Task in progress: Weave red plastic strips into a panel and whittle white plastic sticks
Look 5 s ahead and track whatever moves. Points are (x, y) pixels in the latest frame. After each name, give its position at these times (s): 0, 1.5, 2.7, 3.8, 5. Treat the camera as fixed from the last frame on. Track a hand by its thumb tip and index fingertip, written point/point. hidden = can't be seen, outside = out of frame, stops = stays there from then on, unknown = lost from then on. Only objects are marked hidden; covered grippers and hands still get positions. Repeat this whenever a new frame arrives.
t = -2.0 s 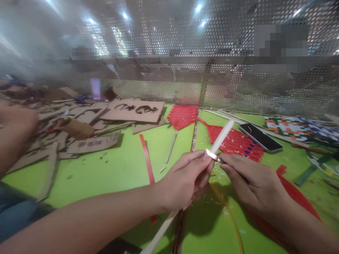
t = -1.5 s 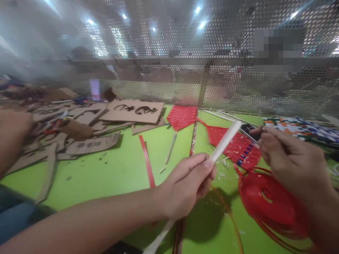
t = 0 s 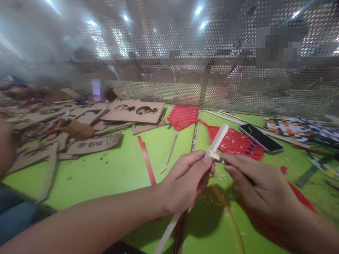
white plastic stick: (212, 150) (216, 148) (210, 153) (219, 162) (220, 164)
small metal knife: (223, 161) (224, 156) (240, 151) stops
left hand: (213, 156)/(213, 176) (215, 157)/(217, 179) (210, 155)/(217, 166) (221, 163)/(211, 187) (223, 166)/(206, 193)
right hand: (231, 167)/(219, 161) (233, 161)/(222, 150) (237, 151)/(233, 148) (241, 159)/(234, 151) (242, 160)/(231, 158)

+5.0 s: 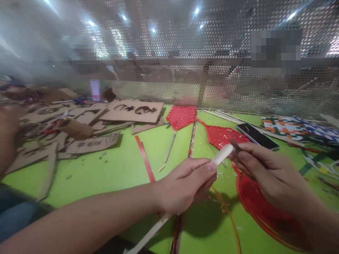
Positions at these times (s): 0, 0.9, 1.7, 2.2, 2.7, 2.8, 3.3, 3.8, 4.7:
white plastic stick: (216, 161) (216, 160) (211, 157) (212, 151) (208, 152) (206, 151) (211, 151) (210, 152) (216, 150)
small metal knife: (238, 150) (237, 149) (222, 159) (220, 156) (252, 139) (222, 152) (216, 160) (227, 148) (219, 159)
left hand: (219, 163)/(203, 189) (220, 163)/(205, 189) (215, 160)/(211, 180) (215, 156)/(206, 177) (212, 155)/(205, 181) (209, 151)/(205, 177) (210, 155)/(203, 182) (210, 152)/(213, 175) (214, 157)/(214, 174)
right hand: (237, 158)/(228, 156) (238, 158)/(228, 159) (223, 165)/(214, 164) (224, 164)/(216, 159) (252, 143)/(241, 137) (231, 157)/(221, 154) (219, 167)/(210, 163) (229, 155)/(222, 149) (223, 164)/(214, 162)

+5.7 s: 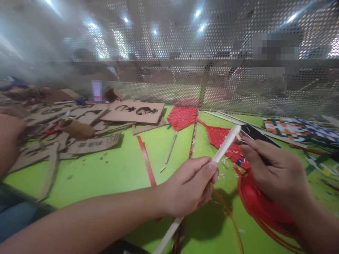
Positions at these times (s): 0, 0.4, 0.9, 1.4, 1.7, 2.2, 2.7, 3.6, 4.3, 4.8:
white plastic stick: (216, 159) (214, 160) (210, 151) (207, 149) (213, 152) (210, 151) (204, 148) (212, 157) (213, 151) (216, 157)
small metal knife: (244, 142) (240, 145) (222, 157) (219, 160) (219, 158) (218, 152) (238, 140) (221, 158) (222, 158) (226, 157)
left hand: (217, 163)/(214, 180) (217, 161)/(213, 184) (213, 155)/(214, 171) (211, 151)/(210, 168) (214, 156)/(212, 175) (212, 153)/(210, 170) (205, 148)/(202, 170) (213, 158)/(219, 178) (215, 158)/(221, 179) (218, 160)/(227, 180)
right hand: (242, 149)/(233, 143) (238, 153)/(229, 149) (224, 163)/(215, 160) (221, 166)/(212, 161) (222, 164)/(213, 160) (220, 161)/(212, 153) (243, 146)/(237, 139) (224, 164)/(216, 160) (228, 163)/(218, 160) (229, 162)/(220, 160)

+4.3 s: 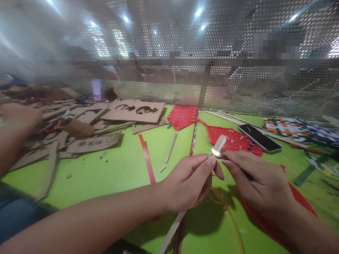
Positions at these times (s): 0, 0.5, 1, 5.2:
white plastic stick: (215, 151) (217, 157) (214, 154) (188, 192)
small metal knife: (223, 157) (228, 156) (245, 140) (220, 186)
red woven panel with blue stripe: (234, 142) (234, 142) (234, 142) (269, 93)
left hand: (216, 157)/(222, 178) (219, 160)/(229, 180) (216, 159)/(218, 188) (214, 150)/(226, 168)
right hand: (229, 163)/(219, 160) (230, 162)/(221, 160) (243, 145)/(238, 139) (246, 116)/(245, 116)

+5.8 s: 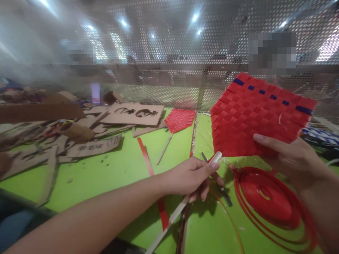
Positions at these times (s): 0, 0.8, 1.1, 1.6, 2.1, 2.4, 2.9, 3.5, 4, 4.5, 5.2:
white plastic stick: (185, 201) (182, 204) (184, 204) (183, 205) (187, 191) (187, 187) (184, 187) (183, 192) (209, 151) (208, 154) (207, 152)
small metal knife: (220, 184) (220, 184) (220, 184) (220, 184) (220, 184) (220, 184) (222, 173) (225, 144) (217, 158) (221, 153) (222, 154)
red woven panel with blue stripe: (256, 118) (242, 128) (249, 124) (245, 127) (219, 145) (219, 147) (220, 149) (218, 154) stops
left hand: (222, 164)/(225, 190) (223, 164)/(231, 198) (223, 168)/(224, 199) (222, 168)/(221, 198) (210, 153)/(222, 168) (206, 146)/(216, 154) (203, 147)/(204, 154) (204, 153)/(205, 158) (211, 158)/(211, 169) stops
right hand: (251, 143)/(254, 138) (247, 138)/(242, 131) (253, 133)/(249, 122) (247, 135)/(239, 132) (219, 151)/(233, 151) (213, 169)/(219, 174) (226, 178)/(228, 184) (230, 151)/(222, 145) (223, 167)/(213, 161) (231, 162)/(220, 156) (230, 163)/(220, 157)

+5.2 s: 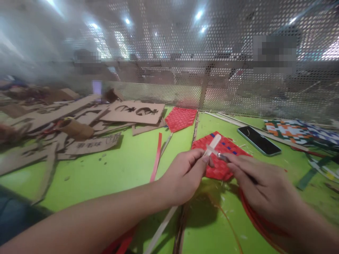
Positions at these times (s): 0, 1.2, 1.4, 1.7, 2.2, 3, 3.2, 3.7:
white plastic stick: (207, 153) (212, 161) (212, 159) (210, 157) (210, 158) (214, 158) (212, 158) (211, 157)
small metal knife: (224, 157) (237, 143) (241, 143) (234, 152) (224, 157) (224, 160) (225, 158) (223, 155)
left hand: (213, 157)/(212, 171) (221, 166)/(216, 184) (220, 165)/(221, 178) (220, 160)/(224, 165) (221, 161)/(213, 175) (224, 165)/(216, 177) (222, 161)/(217, 172) (220, 160)/(213, 172)
right hand: (233, 165)/(222, 159) (243, 155)/(234, 149) (246, 152)/(239, 145) (239, 161)/(228, 154) (230, 169)/(218, 161) (231, 170)/(218, 162) (232, 168)/(221, 160) (231, 164)/(220, 154)

